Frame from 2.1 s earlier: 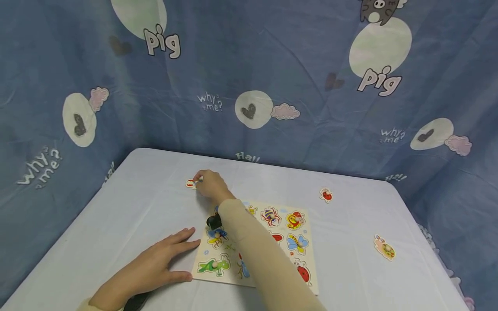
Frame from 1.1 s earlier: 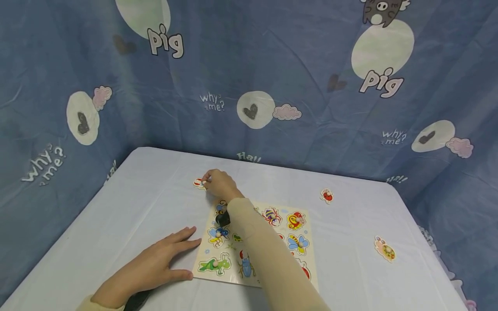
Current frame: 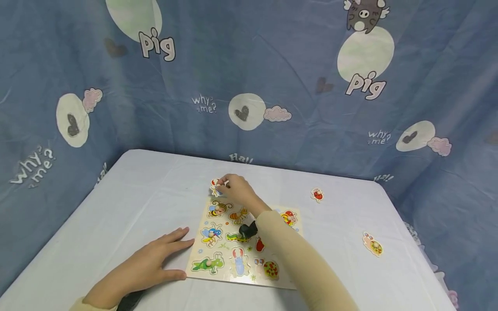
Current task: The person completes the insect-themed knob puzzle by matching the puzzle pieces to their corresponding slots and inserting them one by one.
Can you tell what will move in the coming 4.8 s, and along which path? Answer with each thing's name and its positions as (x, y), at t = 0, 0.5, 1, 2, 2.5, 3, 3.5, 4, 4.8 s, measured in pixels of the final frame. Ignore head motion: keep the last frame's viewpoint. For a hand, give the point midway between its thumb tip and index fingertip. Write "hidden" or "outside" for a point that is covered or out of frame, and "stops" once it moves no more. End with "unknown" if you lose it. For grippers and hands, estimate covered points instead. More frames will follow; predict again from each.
blue and red stag beetle puzzle piece: (217, 188) (230, 200) (239, 215) (241, 247) (238, 256) (238, 261) stops
right hand: (210, 186) (223, 197) (231, 212) (234, 244) (232, 254) (230, 257) (231, 260) (231, 260) (288, 227)

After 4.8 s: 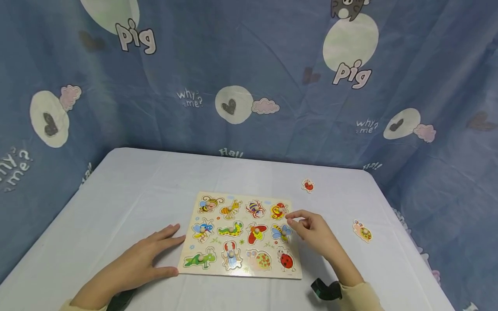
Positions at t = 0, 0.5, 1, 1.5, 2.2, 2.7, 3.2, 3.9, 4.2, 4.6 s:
pink and yellow snail puzzle piece: (363, 231) (363, 231) (363, 231) (363, 231) (362, 232) (361, 230) (360, 229) (354, 227) (346, 224) (332, 224)
right hand: (278, 219) (322, 215) (347, 219) (357, 226) (359, 230) (356, 231) (356, 231) (349, 226) (341, 224) (327, 222)

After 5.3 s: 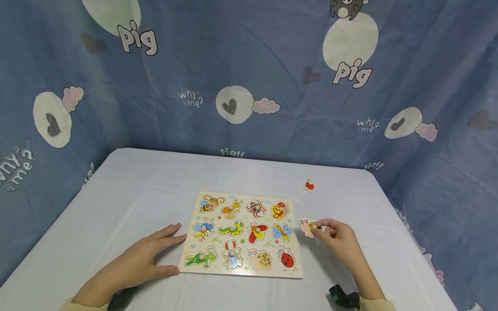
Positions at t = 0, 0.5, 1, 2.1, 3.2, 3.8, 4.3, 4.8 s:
pink and yellow snail puzzle piece: (310, 228) (295, 236) (275, 249) (260, 259) stops
right hand: (305, 228) (289, 236) (271, 248) (256, 259) (254, 259) (254, 259) (254, 259) (274, 232)

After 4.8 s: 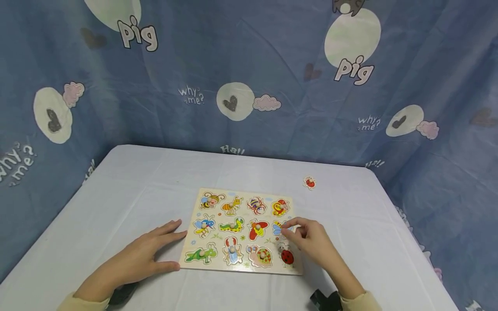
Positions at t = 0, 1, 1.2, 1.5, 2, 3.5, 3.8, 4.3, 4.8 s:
red ladybug puzzle piece: (310, 182) (310, 182) (310, 182) (309, 182) (309, 183) (313, 194) (313, 198) (309, 205) (303, 222)
right hand: (274, 230) (305, 181) (305, 181) (304, 181) (302, 181) (307, 191) (304, 194) (301, 202) (295, 220)

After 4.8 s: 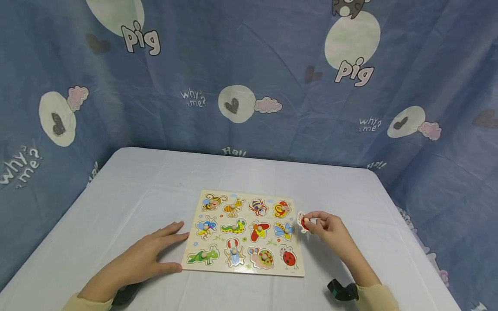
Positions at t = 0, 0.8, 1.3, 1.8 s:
red ladybug puzzle piece: (304, 223) (289, 249) (288, 256) (289, 257)
right hand: (297, 221) (281, 247) (279, 253) (279, 255)

